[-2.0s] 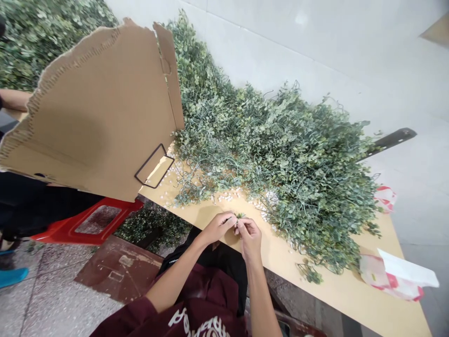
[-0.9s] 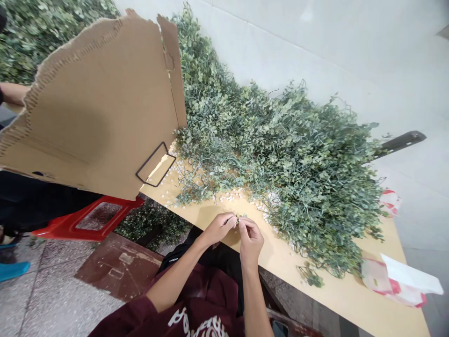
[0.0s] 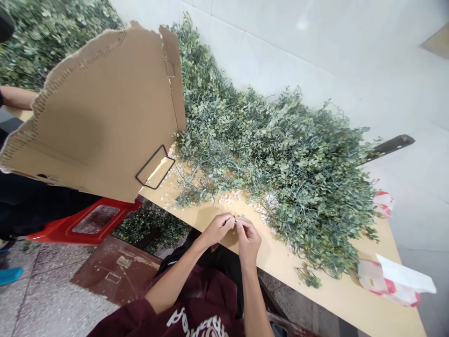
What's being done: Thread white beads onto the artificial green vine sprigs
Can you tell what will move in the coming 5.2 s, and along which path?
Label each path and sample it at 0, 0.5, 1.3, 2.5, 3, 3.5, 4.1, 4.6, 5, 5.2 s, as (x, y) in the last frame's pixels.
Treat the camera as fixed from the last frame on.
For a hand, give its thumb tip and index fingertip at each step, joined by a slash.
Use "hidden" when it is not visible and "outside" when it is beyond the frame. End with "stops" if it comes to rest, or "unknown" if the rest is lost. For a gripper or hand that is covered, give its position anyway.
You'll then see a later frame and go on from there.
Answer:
green artificial vine sprig: (237, 218) (238, 216) (232, 222) (237, 230) (236, 232) stops
left hand: (236, 218)/(230, 228) (235, 218)/(230, 228) (239, 225)/(235, 227) (241, 230)/(245, 232) (242, 231)/(241, 236) (243, 232)/(240, 236) (240, 233)/(239, 238) (239, 232)/(237, 238) stops
right hand: (239, 224)/(236, 223) (238, 224)/(235, 222) (242, 200)/(240, 199) (249, 230)/(250, 235) (248, 232)/(247, 236) (246, 232)/(247, 236) (243, 232)/(244, 237) (243, 232)/(243, 237) (245, 229)/(243, 233) (246, 229)/(244, 227)

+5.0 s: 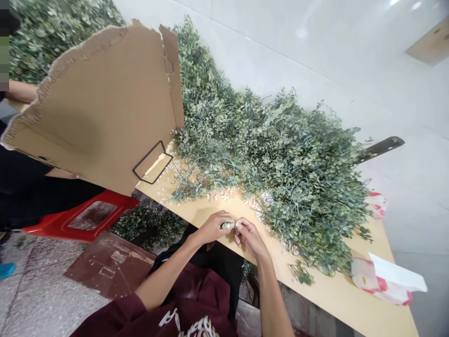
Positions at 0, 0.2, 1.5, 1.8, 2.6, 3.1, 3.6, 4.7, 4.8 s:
green artificial vine sprig: (227, 226) (227, 225) (227, 219) (226, 218) (231, 215) (232, 224) (230, 221) (231, 225) (231, 226)
left hand: (235, 224)/(232, 231) (236, 224)/(233, 231) (233, 216)/(231, 224) (229, 213)/(231, 223) (230, 220)/(234, 216) (228, 225)/(237, 229) (230, 224)/(234, 231) (233, 228)/(236, 234) (233, 229)/(236, 235)
right hand: (239, 223)/(237, 227) (240, 224)/(238, 222) (251, 223)/(250, 217) (261, 223)/(260, 224) (248, 231)/(247, 233) (247, 228)/(246, 231) (244, 228)/(244, 232) (241, 227)/(239, 231) (241, 226)/(239, 230)

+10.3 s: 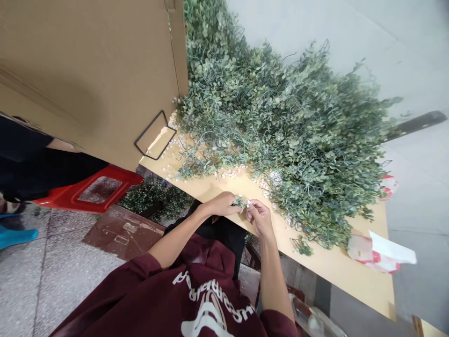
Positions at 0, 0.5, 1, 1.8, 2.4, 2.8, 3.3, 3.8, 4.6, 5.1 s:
green artificial vine sprig: (241, 201) (241, 202) (241, 202) (241, 202) (240, 202) (219, 220) (176, 202) (164, 200) hidden hidden
green artificial vine sprig: hidden hidden hidden hidden hidden hidden hidden hidden (424, 165) (299, 219)
left hand: (239, 208)/(237, 213) (240, 208)/(238, 212) (239, 208)/(238, 212) (240, 208)/(238, 212) (241, 207)/(239, 213) (225, 225)/(223, 231) (178, 204)/(174, 195) (166, 201)/(167, 194) (180, 212)/(185, 206) (219, 244)/(219, 207)
right hand: (249, 204)/(248, 207) (248, 204)/(248, 208) (249, 205)/(246, 204) (248, 205)/(244, 211) (248, 205)/(245, 209) (263, 221)/(256, 214) (342, 194)/(349, 184) outside (447, 155)/(434, 165) (314, 216)/(304, 213)

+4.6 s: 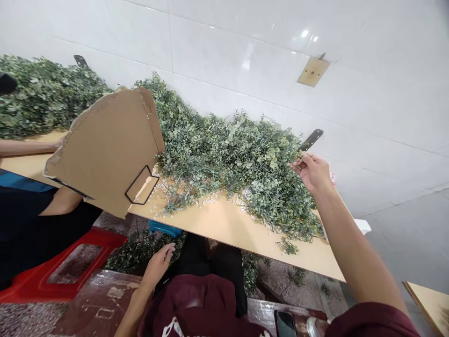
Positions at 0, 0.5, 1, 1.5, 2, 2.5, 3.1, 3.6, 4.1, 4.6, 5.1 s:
green artificial vine sprig: (297, 159) (247, 207) (217, 254) (226, 262) (244, 266) (239, 263) (215, 251) (193, 238) (196, 236) (219, 223) (219, 232)
green artificial vine sprig: hidden (233, 225) (208, 232) (205, 224) (225, 197) hidden hidden hidden hidden hidden hidden
left hand: (171, 251)/(175, 244) (206, 256)/(200, 224) (212, 242)/(212, 241) (204, 226)/(207, 237) (220, 188)/(225, 190) (232, 194)/(233, 196) (214, 256)/(217, 252) (191, 231)/(185, 235) (197, 220)/(200, 226) (220, 216)/(222, 221) (222, 219)/(221, 230)
right hand: (300, 152)/(302, 158) (252, 201)/(250, 203) (218, 257)/(215, 252) (230, 265)/(233, 280) (249, 262)/(248, 273) (243, 264)/(240, 261) (217, 253)/(215, 251) (211, 208)/(209, 204) (218, 204)/(218, 207) (236, 216)/(235, 217) (225, 220)/(224, 222)

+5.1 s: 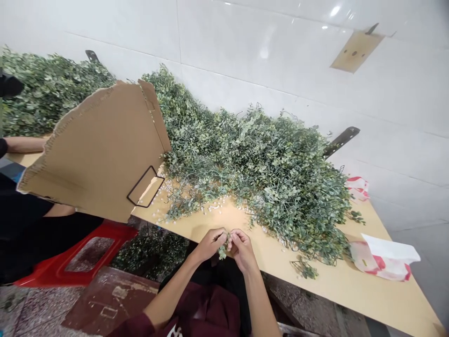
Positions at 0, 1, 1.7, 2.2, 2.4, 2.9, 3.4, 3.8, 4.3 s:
green artificial vine sprig: (224, 247) (225, 248) (228, 217) stops
left hand: (228, 234)/(227, 245) (229, 234)/(228, 244) (231, 207)/(230, 215) (231, 209)/(229, 217) (231, 208)/(230, 217) (231, 208)/(230, 217) (230, 207)/(230, 216) (231, 208)/(229, 216) (230, 207)/(227, 216)
right hand: (232, 234)/(231, 235) (232, 233)/(230, 236) (236, 207)/(237, 207) (235, 209)/(236, 211) stops

